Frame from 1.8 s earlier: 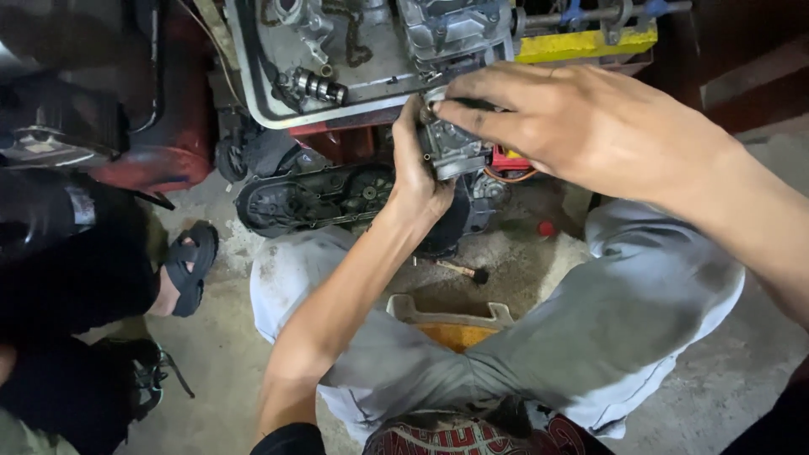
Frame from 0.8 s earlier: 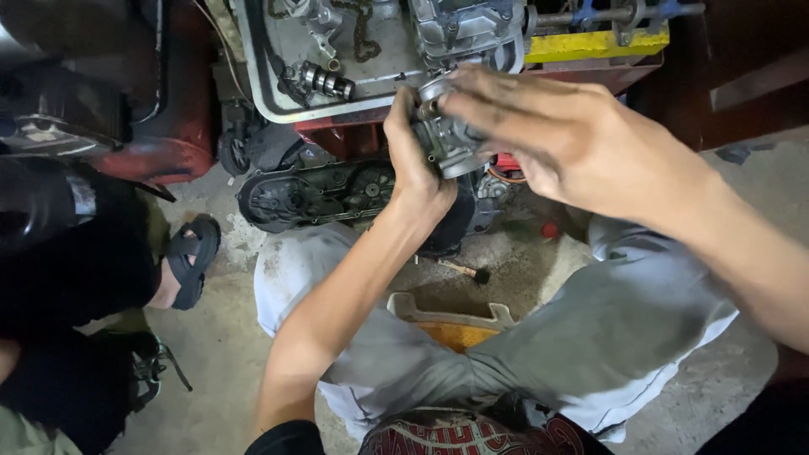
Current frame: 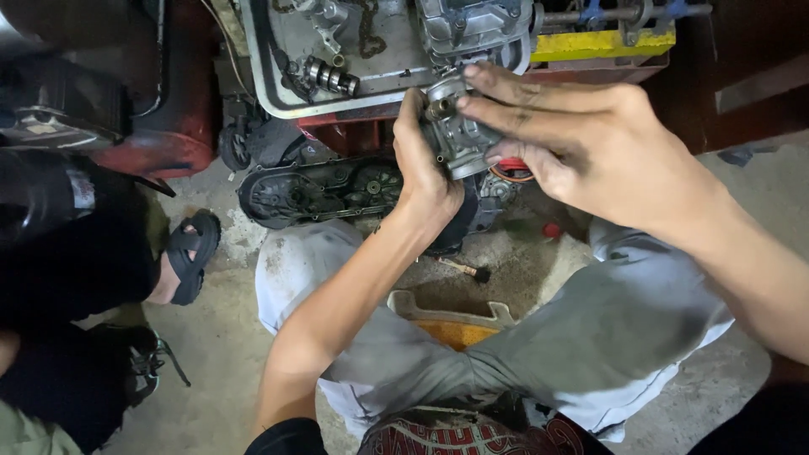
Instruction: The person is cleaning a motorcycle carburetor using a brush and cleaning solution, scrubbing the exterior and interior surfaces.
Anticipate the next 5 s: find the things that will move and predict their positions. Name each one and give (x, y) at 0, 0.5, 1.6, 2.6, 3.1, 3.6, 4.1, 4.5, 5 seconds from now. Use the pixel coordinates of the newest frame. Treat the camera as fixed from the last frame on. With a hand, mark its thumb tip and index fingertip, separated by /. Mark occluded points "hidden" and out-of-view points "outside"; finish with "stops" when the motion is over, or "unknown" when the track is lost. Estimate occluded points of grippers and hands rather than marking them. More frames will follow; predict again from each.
round gray carburetor cap: hidden hidden (511, 139) (499, 132) (499, 137) (507, 150) (515, 145) (506, 117) (498, 132)
left hand: (410, 94)/(447, 92) (410, 101)/(444, 97) (411, 81)/(430, 82) (404, 91)/(433, 103) (412, 90)/(436, 95) (417, 93)/(427, 107) (422, 91)/(433, 95) (403, 83)/(421, 80) (400, 86)/(412, 102)
right hand: (523, 161)/(470, 106) (531, 152)/(471, 102) (540, 173)/(513, 110) (503, 129)/(480, 98) (497, 157)/(489, 104) (511, 169)/(497, 114) (520, 156)/(503, 103) (512, 143)/(520, 96) (509, 157)/(503, 102)

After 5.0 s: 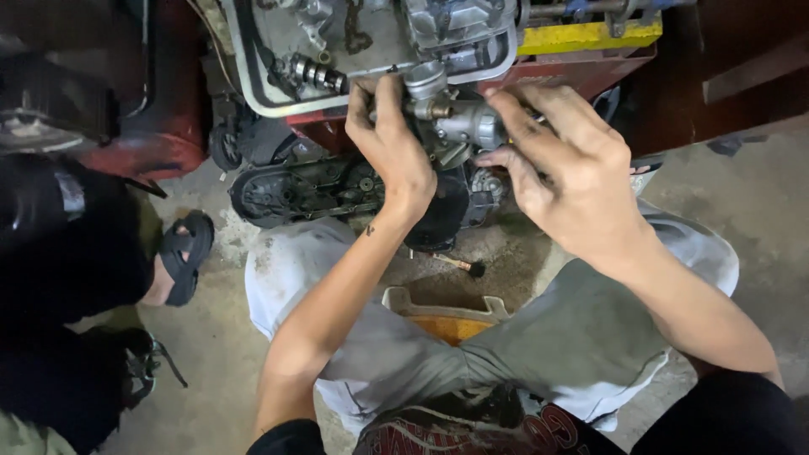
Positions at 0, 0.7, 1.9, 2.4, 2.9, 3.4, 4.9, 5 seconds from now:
silver carburetor body: (439, 118) (438, 115) (439, 123) (427, 115) (430, 109) (438, 117) (445, 133) (445, 131)
round gray carburetor cap: (488, 129) (495, 124) (465, 120) (464, 114) (464, 106) (536, 83) hidden (547, 199)
thin coil spring: hidden hidden hidden hidden hidden (466, 120) (490, 178) (488, 171)
left hand: (389, 84)/(401, 100) (393, 84)/(400, 76) (396, 83)/(430, 85) (380, 82)/(411, 85) (378, 73)/(410, 72) (391, 73)/(422, 79) (414, 80)/(442, 89) (412, 80)/(439, 88)
right hand: (500, 154)/(492, 98) (501, 155)/(497, 91) (455, 134)/(486, 78) (454, 71)/(505, 94) (450, 128)/(472, 13) (508, 119)/(505, 48) (495, 187)/(494, 155) (499, 186)/(501, 152)

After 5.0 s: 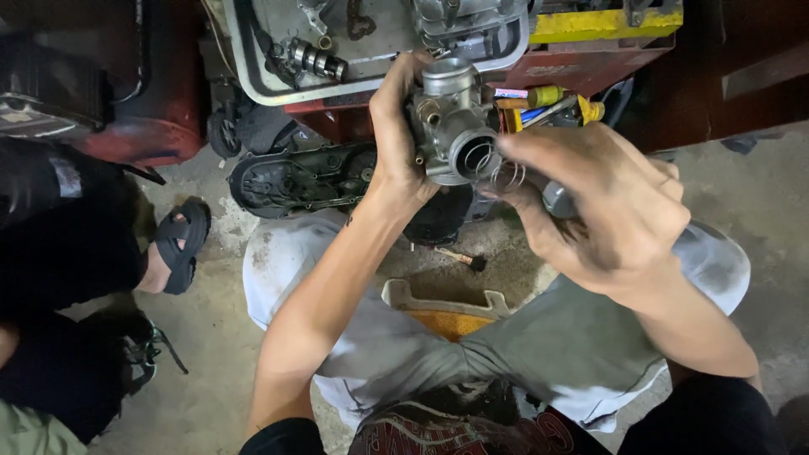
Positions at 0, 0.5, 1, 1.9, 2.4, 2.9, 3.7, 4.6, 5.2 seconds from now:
silver carburetor body: (451, 123) (452, 120) (469, 126) (461, 108) (436, 114) (434, 135) (457, 124) stops
round gray carburetor cap: (559, 198) (570, 169) (572, 138) (630, 151) (666, 86) (569, 118) (742, 28) (646, 98) (592, 138)
thin coil spring: (497, 167) (486, 138) (500, 139) (527, 141) hidden hidden hidden (488, 161) hidden
left hand: (418, 67)/(446, 76) (411, 65)/(445, 75) (435, 72)/(445, 86) (410, 56)/(434, 76) (397, 53)/(438, 55) (412, 65)/(471, 47) (426, 59)/(469, 58) (427, 67)/(464, 66) (420, 68)/(449, 73)
right hand: (507, 183)/(512, 147) (503, 154)/(502, 129) (533, 168)/(510, 89) (527, 174)/(552, 103) (597, 84)/(619, 60) (522, 118)/(519, 90) (615, 37)/outside (525, 192)/(503, 174) (508, 162)/(513, 132)

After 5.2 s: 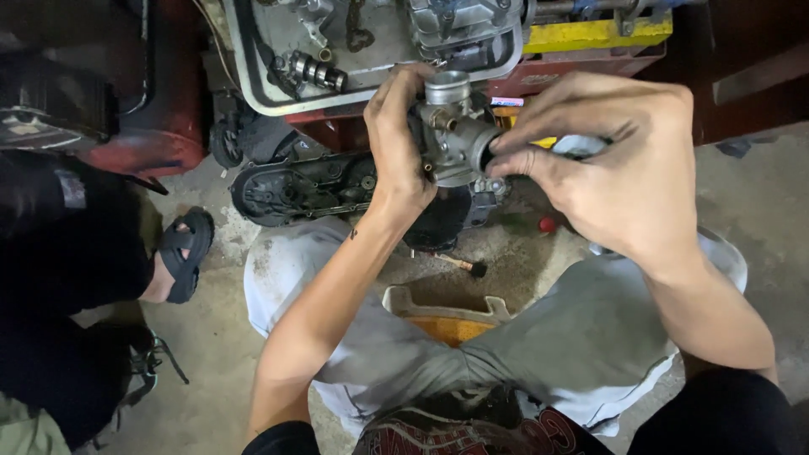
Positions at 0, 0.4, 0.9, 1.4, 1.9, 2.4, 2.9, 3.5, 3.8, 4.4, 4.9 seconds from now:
round gray carburetor cap: (578, 147) (555, 152) (552, 142) (603, 171) (589, 104) (526, 118) (463, 125) (462, 124) (460, 121) (469, 126) hidden
thin coil spring: hidden hidden hidden (488, 134) (480, 126) (469, 125) hidden hidden hidden hidden hidden
left hand: (414, 81)/(442, 86) (427, 85)/(445, 84) (429, 84)/(450, 87) (401, 72)/(430, 82) (406, 75)/(432, 82) (408, 76)/(433, 83) (399, 85)/(431, 85) (399, 94)/(432, 93) (400, 84)/(438, 81) (396, 85)/(427, 84) (433, 75)/(446, 85)
right hand: (499, 170)/(502, 142) (530, 166)/(497, 94) (524, 154)/(514, 123) (537, 165)/(524, 125) (580, 134)/(566, 61) (510, 157)/(507, 103) (462, 151)/(457, 102) (486, 129)/(456, 100) (500, 156)/(456, 102) (480, 143)/(470, 81) (494, 106)/(508, 86)

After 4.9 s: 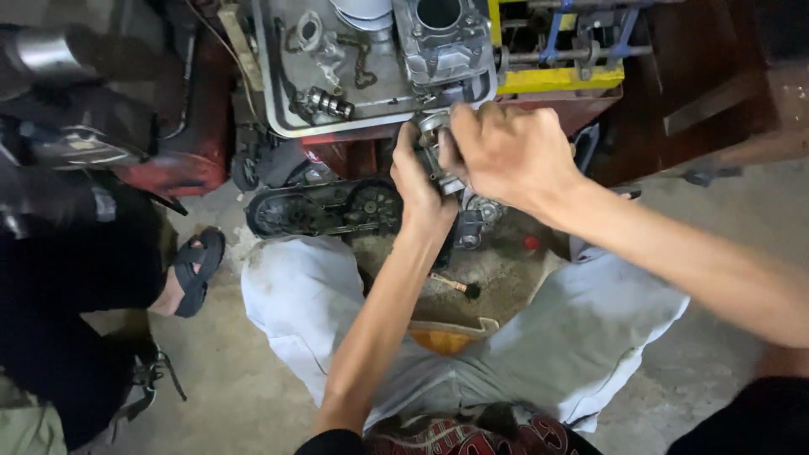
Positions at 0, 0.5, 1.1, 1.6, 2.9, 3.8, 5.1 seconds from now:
silver carburetor body: (437, 152) (422, 156) (425, 166) (417, 157) (428, 167) (416, 154) (425, 167)
round gray carburetor cap: hidden hidden (442, 159) hidden (460, 169) hidden hidden
left hand: (414, 116)/(426, 124) (396, 122)/(410, 132) (394, 142)/(419, 140) (378, 136)/(394, 130) (383, 147)/(400, 148) (414, 145)/(410, 136) (389, 148)/(411, 144)
right hand: (460, 140)/(469, 124) (444, 147)/(472, 120) (424, 160)/(479, 137) (443, 128)/(476, 158) (482, 172)/(467, 134) (436, 138)/(460, 115) (428, 144)/(486, 158)

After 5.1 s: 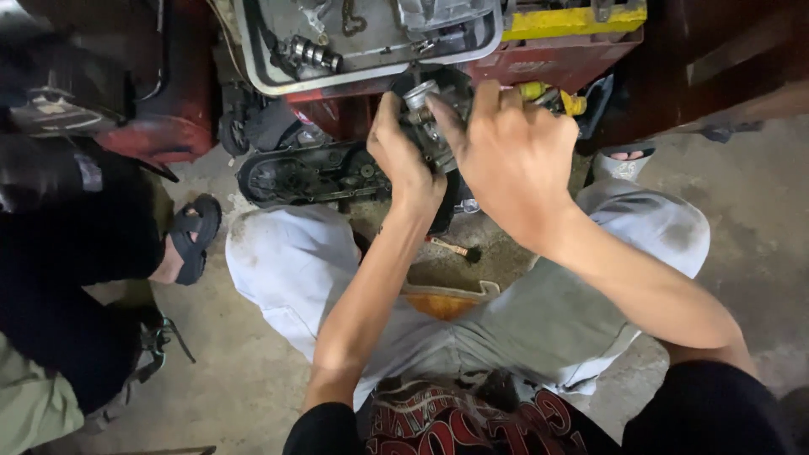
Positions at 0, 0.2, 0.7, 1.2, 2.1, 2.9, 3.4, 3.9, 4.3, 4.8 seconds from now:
silver carburetor body: (429, 125) (423, 120) (428, 121) (431, 125) (438, 106) (443, 127) (431, 117) (437, 117) (436, 125) (445, 120)
round gray carburetor cap: hidden hidden (441, 98) (444, 111) (445, 84) (449, 116) (443, 104) (448, 99) (455, 113) (465, 102)
left hand: (388, 103)/(413, 99) (391, 99)/(421, 95) (392, 102)/(421, 92) (398, 94)/(425, 91) (403, 73)/(437, 69) (405, 88)/(435, 84) (392, 96)/(421, 89) (398, 88)/(430, 84) (399, 87)/(430, 93) (403, 95)/(433, 91)
right hand: (433, 96)/(499, 114) (415, 112)/(444, 32) (418, 114)/(492, 97) (446, 134)/(413, 31) (437, 125)/(454, 57) (462, 155)/(505, 116) (426, 139)/(451, 85) (429, 137)/(457, 34) (475, 135)/(449, 60) (427, 97)/(507, 103)

